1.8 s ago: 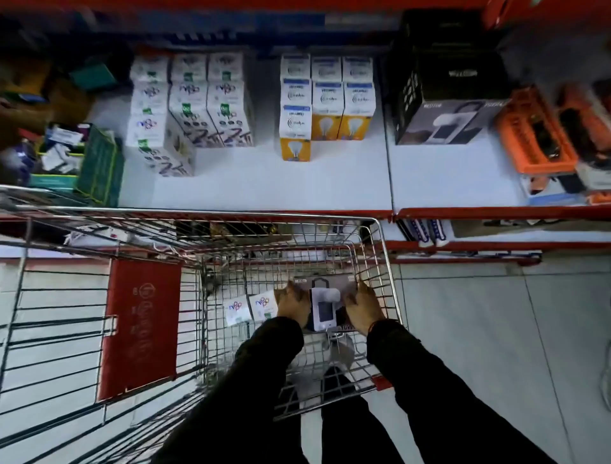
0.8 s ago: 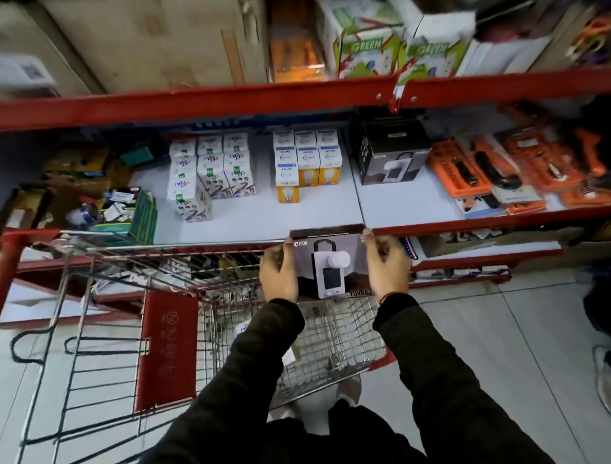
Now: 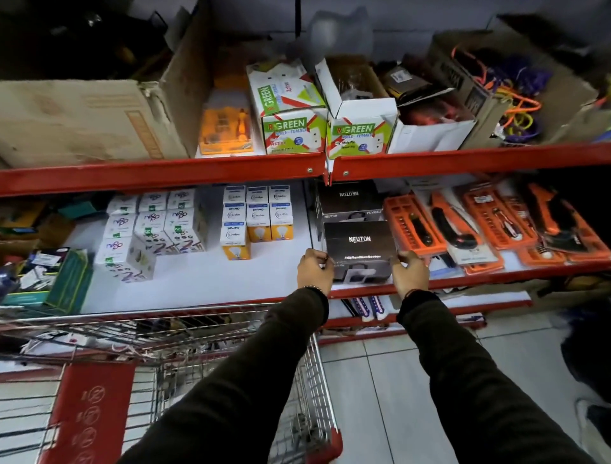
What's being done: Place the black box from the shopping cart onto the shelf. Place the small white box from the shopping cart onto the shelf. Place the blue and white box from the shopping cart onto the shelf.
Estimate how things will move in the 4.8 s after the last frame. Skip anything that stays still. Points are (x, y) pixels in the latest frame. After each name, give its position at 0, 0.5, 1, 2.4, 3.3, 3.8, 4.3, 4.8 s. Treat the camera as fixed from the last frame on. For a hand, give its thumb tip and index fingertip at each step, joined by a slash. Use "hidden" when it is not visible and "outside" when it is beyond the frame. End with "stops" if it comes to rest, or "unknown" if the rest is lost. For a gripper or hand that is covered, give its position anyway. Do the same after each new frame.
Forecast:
small white box with colourful logo: (183, 405) (183, 405) hidden (149, 368) (158, 257) stops
small white box with colourful logo: (203, 398) (203, 398) (203, 398) (180, 361) (183, 252) stops
left hand: (329, 259)/(324, 258) (314, 270)/(310, 262) (207, 351)/(204, 336) (146, 391)/(145, 347) (136, 263)/(151, 241) (142, 269)/(148, 242) (165, 363)/(167, 343) outside/(204, 425)
right hand: (393, 258)/(393, 256) (375, 265)/(383, 251) (246, 350)/(248, 329) (170, 395)/(179, 340) (179, 262)/(178, 239) (179, 264)/(175, 243) (189, 352)/(190, 330) (224, 437)/(218, 412)

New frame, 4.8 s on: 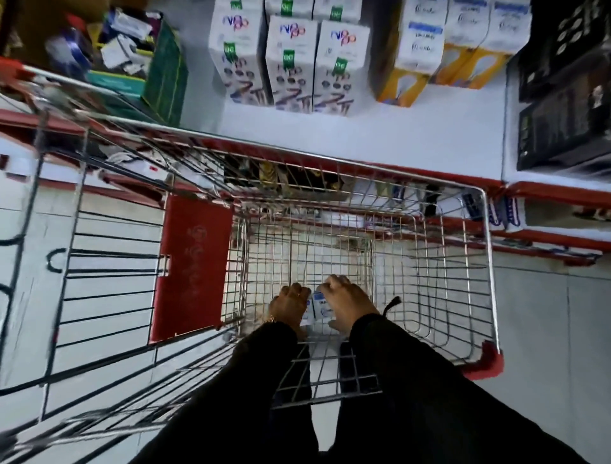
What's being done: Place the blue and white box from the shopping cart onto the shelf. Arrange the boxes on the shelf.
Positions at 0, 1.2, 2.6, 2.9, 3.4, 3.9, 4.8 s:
small white box with colourful logo: (290, 62) (290, 62) (290, 62) (290, 62) (290, 62) (290, 62) (287, 45)
small white box with colourful logo: (339, 67) (339, 67) (339, 67) (339, 67) (339, 67) (339, 67) (338, 49)
blue and white bulb box: (306, 311) (440, 201) (461, 81) (457, 71) stops
blue and white bulb box: (324, 306) (497, 204) (497, 91) (500, 79) stops
left hand: (303, 331)/(305, 291) (437, 228)/(442, 167) (471, 73)/(444, 117) (470, 62)/(445, 101) (460, 59)/(433, 105) (302, 68)/(298, 116) (298, 49)/(287, 87)
right hand: (333, 310)/(324, 284) (494, 243)/(510, 179) (516, 90)/(492, 104) (517, 76)/(492, 93) (517, 69)/(487, 95) (412, 71)/(398, 93) (353, 52)/(359, 77)

